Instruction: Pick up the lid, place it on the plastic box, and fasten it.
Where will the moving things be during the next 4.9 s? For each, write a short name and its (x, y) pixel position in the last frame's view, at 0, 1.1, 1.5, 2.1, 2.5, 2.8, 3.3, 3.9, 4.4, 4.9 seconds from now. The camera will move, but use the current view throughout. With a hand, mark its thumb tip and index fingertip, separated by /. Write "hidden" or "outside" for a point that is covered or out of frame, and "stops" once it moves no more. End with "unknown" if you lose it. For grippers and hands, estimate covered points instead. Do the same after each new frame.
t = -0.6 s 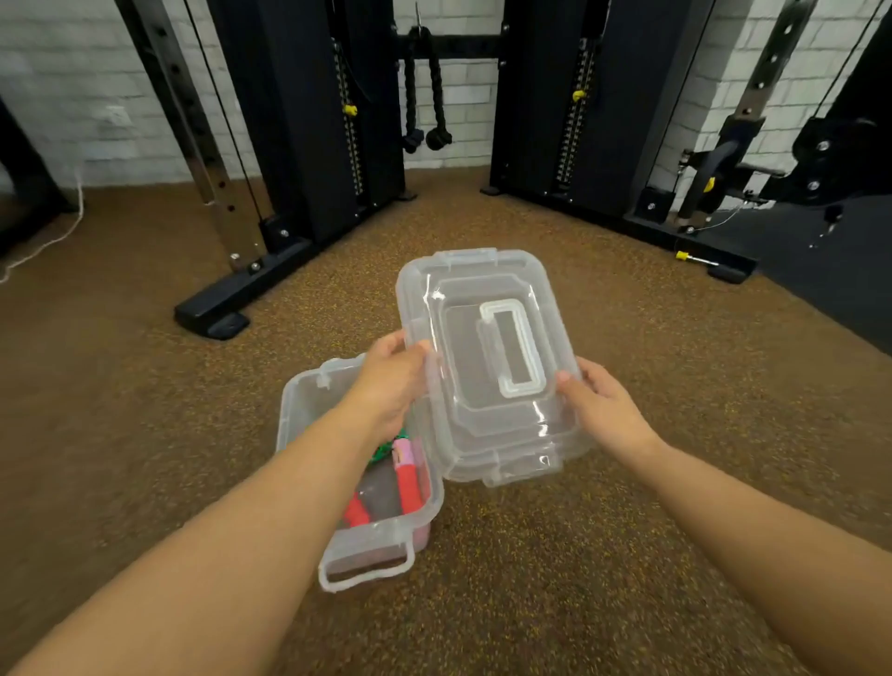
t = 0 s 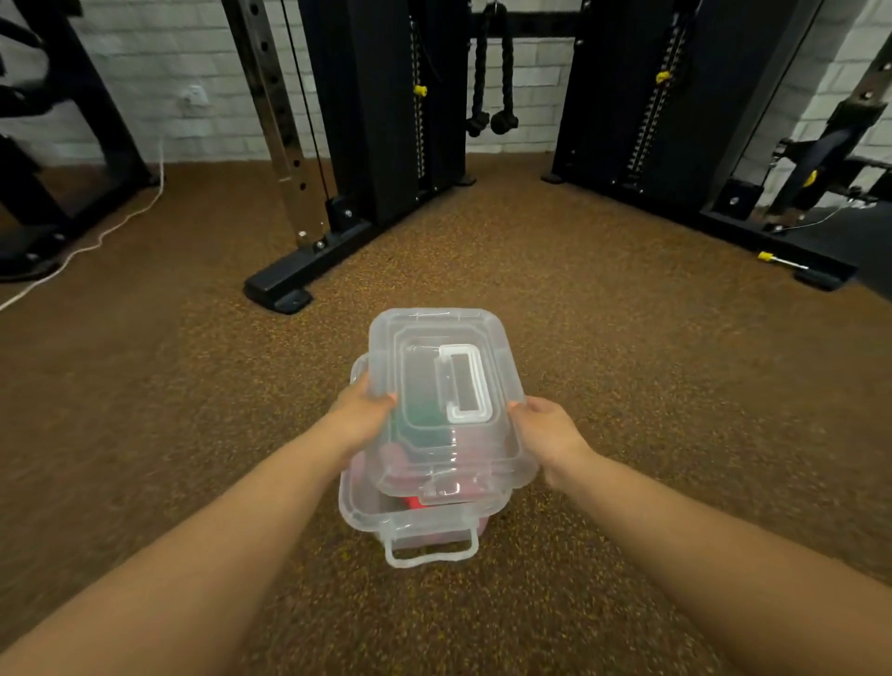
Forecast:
clear plastic lid with white handle: (446, 401) (422, 430) (458, 429) (470, 431) (471, 432) (467, 432) (469, 433) (467, 427) (464, 436) (462, 438)
left hand: (400, 392)/(403, 364) (364, 448)/(359, 443) (398, 436)/(395, 433) (409, 442)/(407, 439) (409, 441)/(404, 437) (478, 502)/(479, 415) (480, 559)/(482, 439) (474, 467)/(482, 425) (443, 364)/(439, 339) (441, 326)/(428, 347)
right hand: (513, 404)/(501, 401) (479, 438)/(476, 438) (513, 441)/(510, 442) (528, 440)/(520, 438) (525, 436)/(517, 436) (507, 566)/(483, 469) (505, 543)/(484, 483) (492, 473)/(480, 459) (462, 398)/(458, 375) (458, 398)/(446, 383)

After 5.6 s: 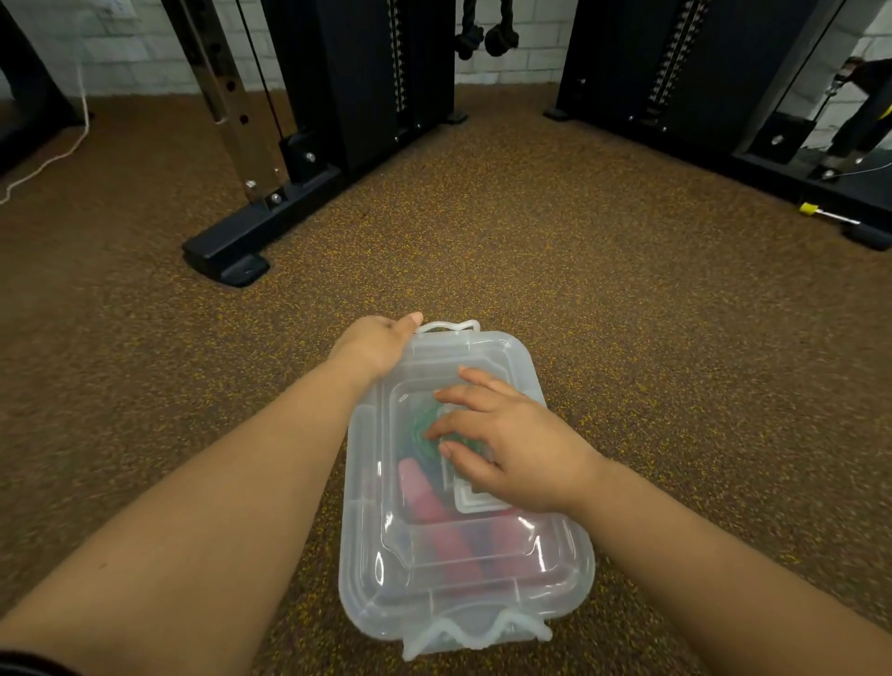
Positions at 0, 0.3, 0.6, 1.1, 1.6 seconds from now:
left hand: (420, 313)/(408, 337) (440, 329)/(427, 325) (445, 341)/(429, 320) (424, 344)/(422, 315) (401, 404)/(411, 358)
right hand: (446, 446)/(435, 439) (440, 446)/(428, 438) (441, 445)/(428, 438) (441, 447)/(430, 429) (442, 436)/(426, 392)

